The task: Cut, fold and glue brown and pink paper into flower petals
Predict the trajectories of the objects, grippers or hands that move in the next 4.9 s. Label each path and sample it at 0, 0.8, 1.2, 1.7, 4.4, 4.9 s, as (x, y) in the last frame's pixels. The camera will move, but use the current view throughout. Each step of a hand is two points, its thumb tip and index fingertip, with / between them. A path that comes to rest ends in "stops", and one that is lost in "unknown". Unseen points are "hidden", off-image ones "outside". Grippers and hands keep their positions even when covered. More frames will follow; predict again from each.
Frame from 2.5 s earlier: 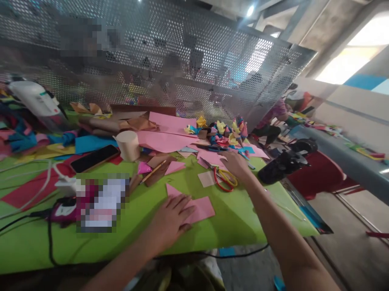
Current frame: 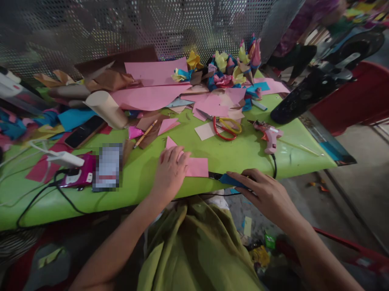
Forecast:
blue-handled knife: (228, 179) (222, 186) (220, 187) (227, 180) hidden hidden
pink paper sheet: (184, 162) (181, 162) (181, 162) (182, 160) (186, 170) (184, 161)
left hand: (184, 164)/(190, 158) (196, 177)/(205, 163) (196, 178)/(205, 164) (195, 170)/(201, 157) (187, 175)/(195, 162) (182, 171)/(190, 155)
right hand: (238, 185)/(227, 174) (235, 193)/(224, 181) (230, 195)/(219, 182) (238, 189)/(230, 176) unknown

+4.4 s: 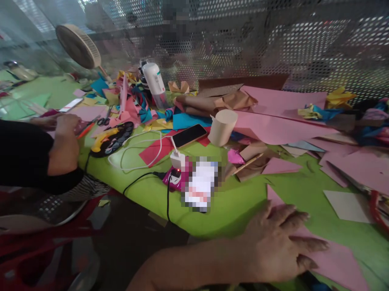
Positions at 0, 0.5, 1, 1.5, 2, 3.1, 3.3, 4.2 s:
blue-handled knife: hidden hidden (326, 281) (313, 275) (356, 284) hidden hidden hidden
pink paper sheet: (307, 242) (308, 228) (294, 223) (296, 224) (296, 225) (319, 189) (318, 187) (338, 197)
left hand: (317, 257)/(328, 240) (302, 242)/(326, 226) (278, 226)/(296, 215) (278, 226)/(297, 214) (277, 221)/(296, 208) unknown

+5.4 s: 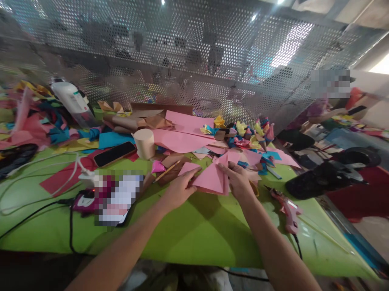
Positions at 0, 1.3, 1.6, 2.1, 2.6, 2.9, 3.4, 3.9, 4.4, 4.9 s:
pink paper sheet: (213, 178) (202, 175) (202, 177) (204, 185) (204, 223) (201, 214) stops
left hand: (196, 187)/(202, 169) (197, 176)/(195, 179) (197, 175)/(196, 175) (195, 182)/(194, 177) (193, 272)/(202, 232) (188, 232)/(194, 230) (183, 216)/(185, 197) (182, 218)/(184, 216) (180, 216)/(184, 214) (180, 215)/(184, 214)
right hand: (218, 164)/(222, 171) (213, 170)/(212, 168) (212, 171)/(212, 168) (230, 196)/(211, 187) (222, 233)/(214, 229) (222, 223)/(216, 223) (221, 214)/(217, 199) (220, 213)/(213, 212) (219, 213)/(213, 210) (219, 211)/(212, 208)

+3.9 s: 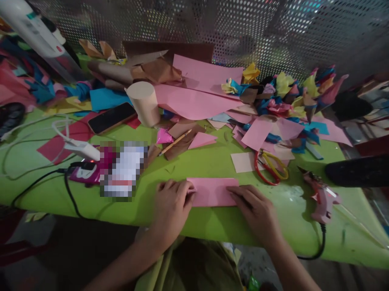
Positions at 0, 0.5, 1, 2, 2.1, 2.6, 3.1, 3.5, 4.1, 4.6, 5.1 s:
left hand: (190, 193)/(192, 193) (188, 191)/(192, 191) (188, 190)/(192, 190) (197, 201)/(210, 191) (202, 210)/(214, 194) (208, 231)/(210, 201) (199, 229)/(209, 201) (183, 225)/(195, 203) (176, 216)/(189, 196) (186, 202)/(197, 181) (179, 200)/(198, 183)
right hand: (234, 194)/(226, 191) (234, 193)/(226, 188) (233, 192)/(224, 186) (235, 192)/(223, 183) (234, 192)/(224, 183) (216, 227)/(209, 202) (231, 229)/(225, 205) (230, 231)/(230, 206) (212, 199)/(205, 176) (214, 198)/(205, 181) (224, 199)/(211, 201)

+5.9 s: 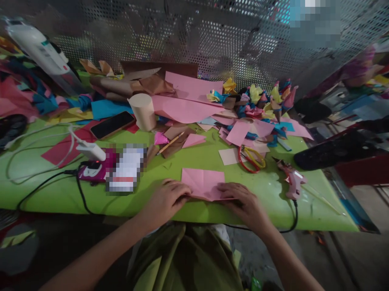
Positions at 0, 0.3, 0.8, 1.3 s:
left hand: (184, 196)/(191, 198) (184, 182)/(186, 182) (182, 185)/(191, 176) (183, 183)/(189, 177)
right hand: (224, 199)/(220, 200) (224, 187)/(223, 189) (223, 187)/(214, 182) (223, 188)/(214, 182)

